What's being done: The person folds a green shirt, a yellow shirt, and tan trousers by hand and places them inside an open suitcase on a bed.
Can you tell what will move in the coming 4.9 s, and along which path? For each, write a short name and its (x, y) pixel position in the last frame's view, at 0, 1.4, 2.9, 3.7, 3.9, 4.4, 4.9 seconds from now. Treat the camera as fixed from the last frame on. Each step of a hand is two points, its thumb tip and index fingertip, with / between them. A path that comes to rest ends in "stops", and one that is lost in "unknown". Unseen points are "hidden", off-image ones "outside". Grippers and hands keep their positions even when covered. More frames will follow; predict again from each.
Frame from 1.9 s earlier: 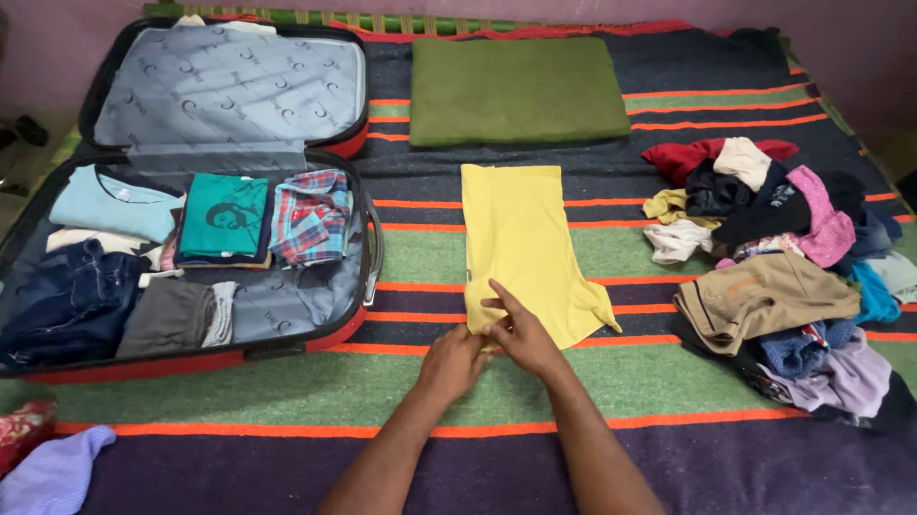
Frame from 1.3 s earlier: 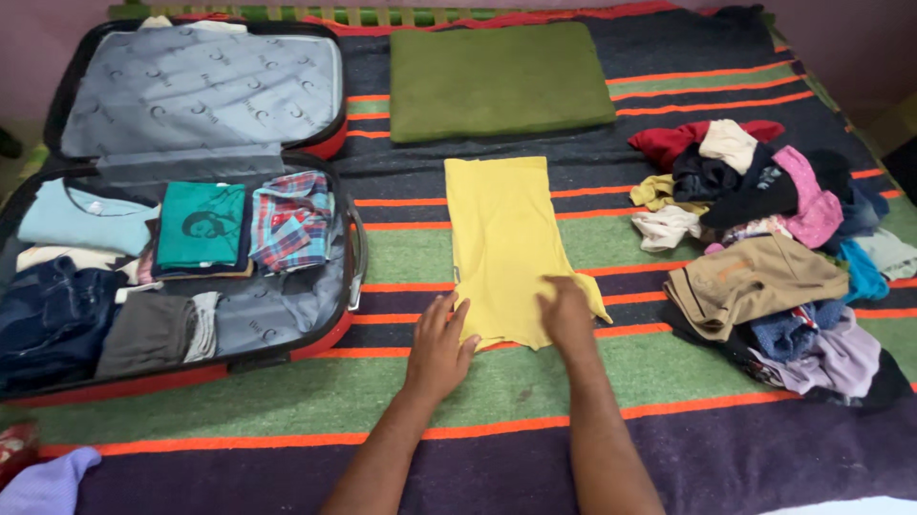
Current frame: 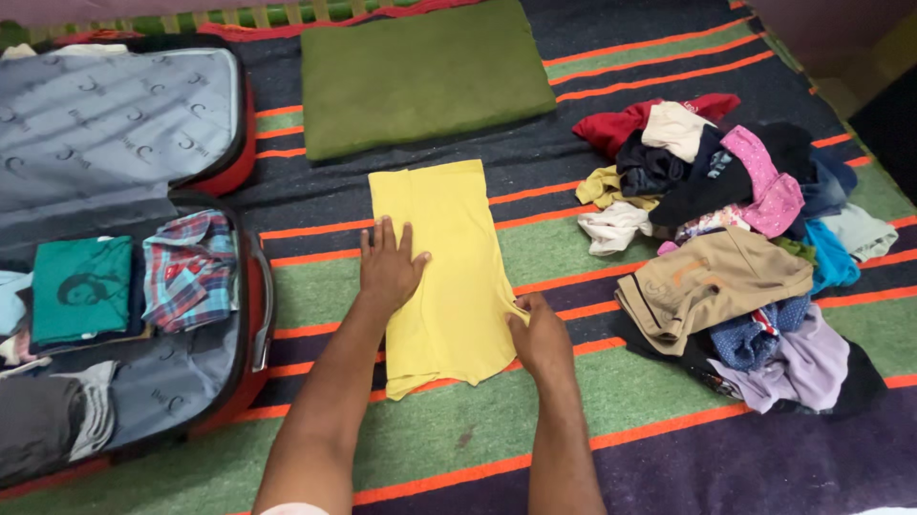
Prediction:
yellow shirt: (443, 276) (419, 279) (417, 280) (412, 277) (415, 277) stops
left hand: (427, 254)/(406, 222) (413, 223)/(402, 183) (417, 350)/(408, 310) (427, 342)/(433, 311) (434, 353)/(439, 327) (431, 329)/(422, 291) (405, 249)/(405, 228)
right hand: (509, 314)/(522, 303) (430, 346)/(422, 334) (463, 379)/(462, 353) (459, 336)/(465, 304) (462, 339)/(459, 307) (467, 332)/(465, 305) (452, 345)/(450, 316)

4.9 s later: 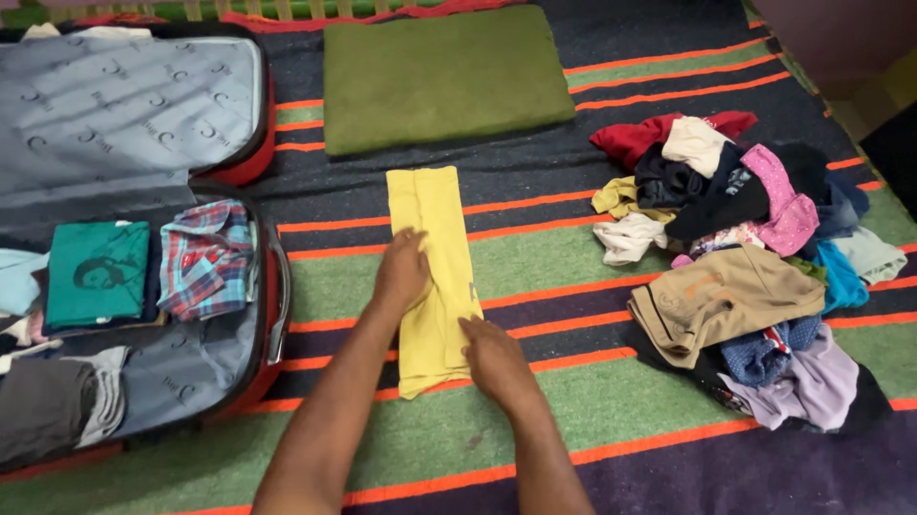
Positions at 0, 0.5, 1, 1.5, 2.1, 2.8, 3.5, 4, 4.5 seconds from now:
yellow shirt: (437, 279) (435, 278) (436, 283) (445, 301) (445, 302) (443, 300) (443, 327) stops
left hand: (422, 251)/(423, 231) (416, 193)/(416, 171) (428, 195)/(432, 183) (436, 253)/(441, 239) (452, 259)/(465, 224) (431, 239)/(432, 216) (462, 313)/(449, 288) (469, 327)/(475, 296) (438, 291)/(437, 281)
right hand: (466, 349)/(465, 320) (442, 359)/(438, 326) (394, 406)/(388, 366) (429, 375)/(435, 331) (435, 369)/(444, 325) (434, 368)/(443, 323) (444, 363)/(456, 319) (458, 351)/(468, 315) (479, 341)/(490, 309)

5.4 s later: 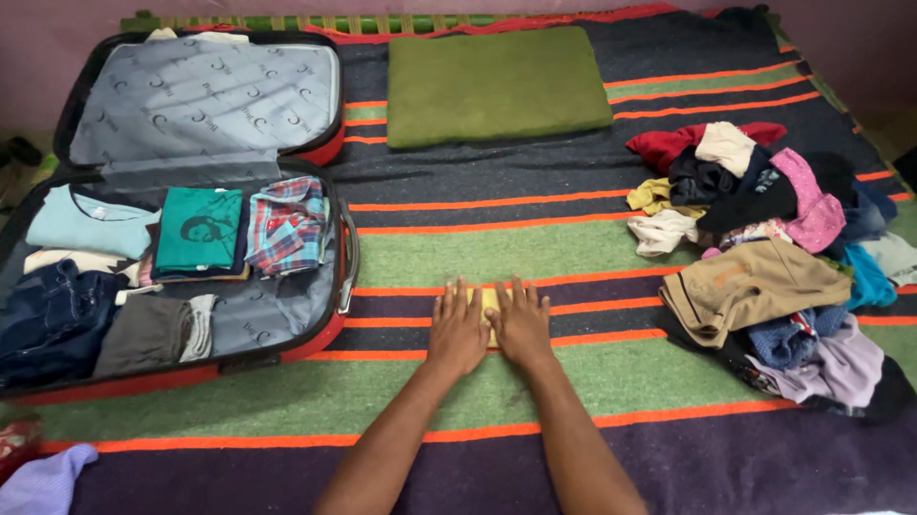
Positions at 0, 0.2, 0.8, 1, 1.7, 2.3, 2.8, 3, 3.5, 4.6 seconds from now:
yellow shirt: (489, 315) (482, 313) (476, 303) (466, 327) (468, 333) (439, 327) (432, 333) (404, 355) (262, 305) (23, 216)
left hand: (486, 323)/(475, 287) (472, 326)/(452, 294) (441, 320)/(444, 311) (422, 316)/(426, 310) (439, 335)/(427, 324) (416, 311)/(409, 295) (412, 307)/(412, 296) (393, 317)/(393, 298) (200, 302)/(182, 292) (210, 322)/(183, 313)
right hand: (491, 309)/(500, 278) (500, 306)/(523, 276) (525, 317)/(513, 301) (526, 315)/(512, 307) (498, 328)/(504, 301) (474, 336)/(480, 288) (467, 342)/(482, 287) (457, 346)/(459, 288) (309, 302)/(299, 268) (84, 218)/(62, 176)

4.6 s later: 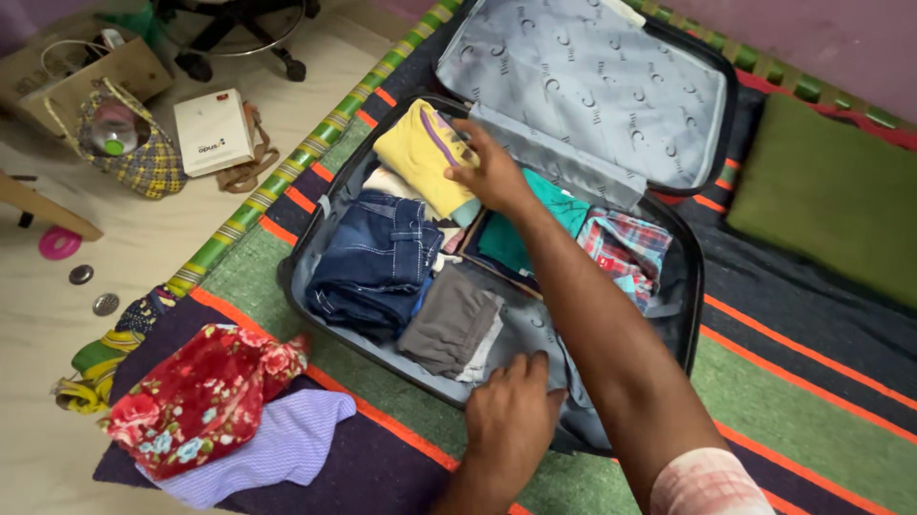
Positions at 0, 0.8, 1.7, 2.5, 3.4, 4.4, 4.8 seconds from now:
yellow shirt: (424, 157) (423, 165) (466, 184) stops
tan short trousers with orange print: outside outside outside outside outside (712, 451) (693, 436)
left hand: (563, 394)/(541, 368) (560, 399)/(539, 366) (565, 384)/(541, 345) (644, 372)/(642, 361) outside (743, 486)/(745, 470) (708, 453)/(695, 422)
right hand: (450, 173)/(459, 124) (428, 196)/(414, 165) outside/(860, 496) outside outside outside outside/(855, 509)

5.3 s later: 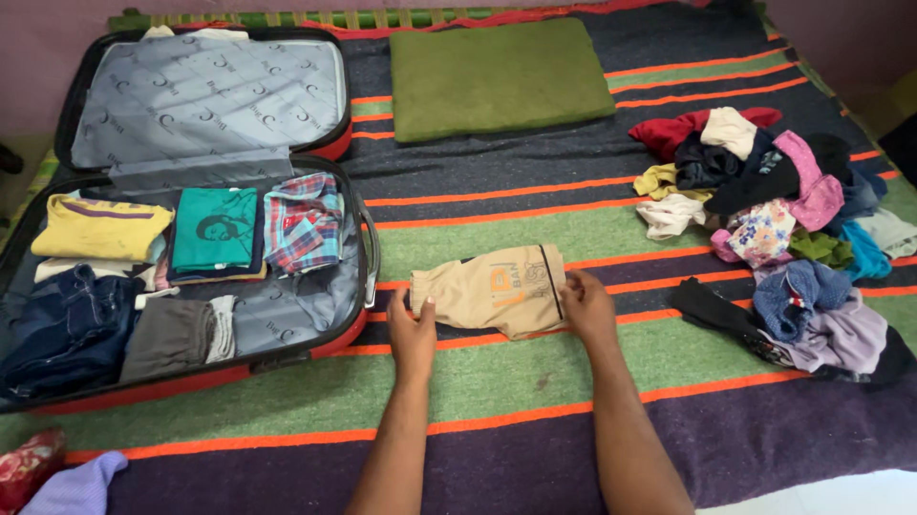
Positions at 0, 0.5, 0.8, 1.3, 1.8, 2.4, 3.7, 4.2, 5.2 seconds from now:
left hand: (431, 300)/(413, 285) (424, 322)/(437, 303) (435, 328)/(433, 300) (422, 348)/(453, 346) (410, 338)/(432, 320) (429, 305)/(417, 303) (429, 304)/(425, 291) (418, 295)/(411, 278) (433, 324)/(444, 290)
right hand: (562, 292)/(571, 274) (558, 308)/(567, 272) (543, 292)/(568, 250) (556, 306)/(546, 257) (554, 307)/(550, 299) (549, 290)/(572, 250) (565, 273)/(561, 260) (579, 254)/(576, 263) (594, 294)/(579, 287)

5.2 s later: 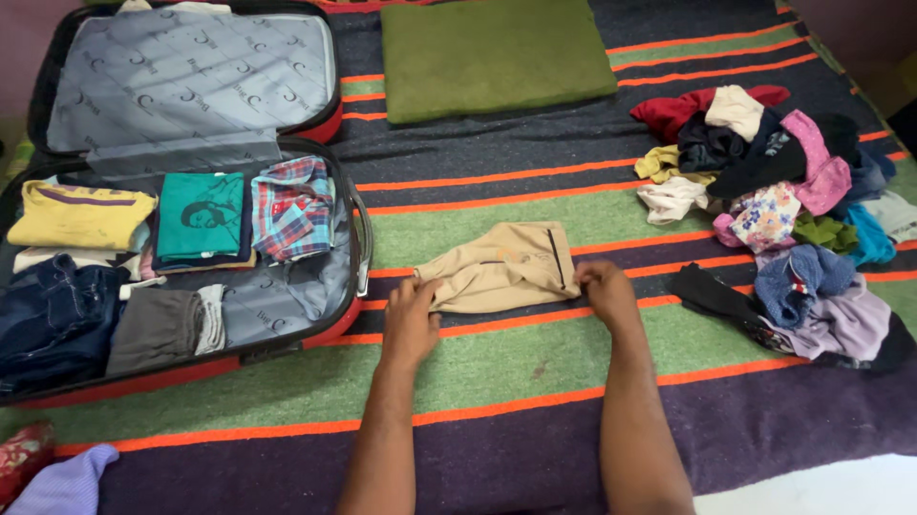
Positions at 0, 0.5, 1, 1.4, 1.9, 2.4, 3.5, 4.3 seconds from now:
left hand: (429, 315)/(440, 280) (421, 305)/(437, 295) (436, 297)/(425, 298) (432, 294)/(402, 290) (435, 294)/(417, 289) (437, 288)/(430, 281) (442, 296)/(429, 269) (442, 301)/(422, 264)
right hand: (593, 282)/(578, 275) (571, 288)/(560, 284) (584, 276)/(573, 276) (576, 270)/(584, 253) (567, 271)/(565, 254) (561, 269)/(557, 256) (560, 266)/(558, 242) (558, 257)/(557, 224)

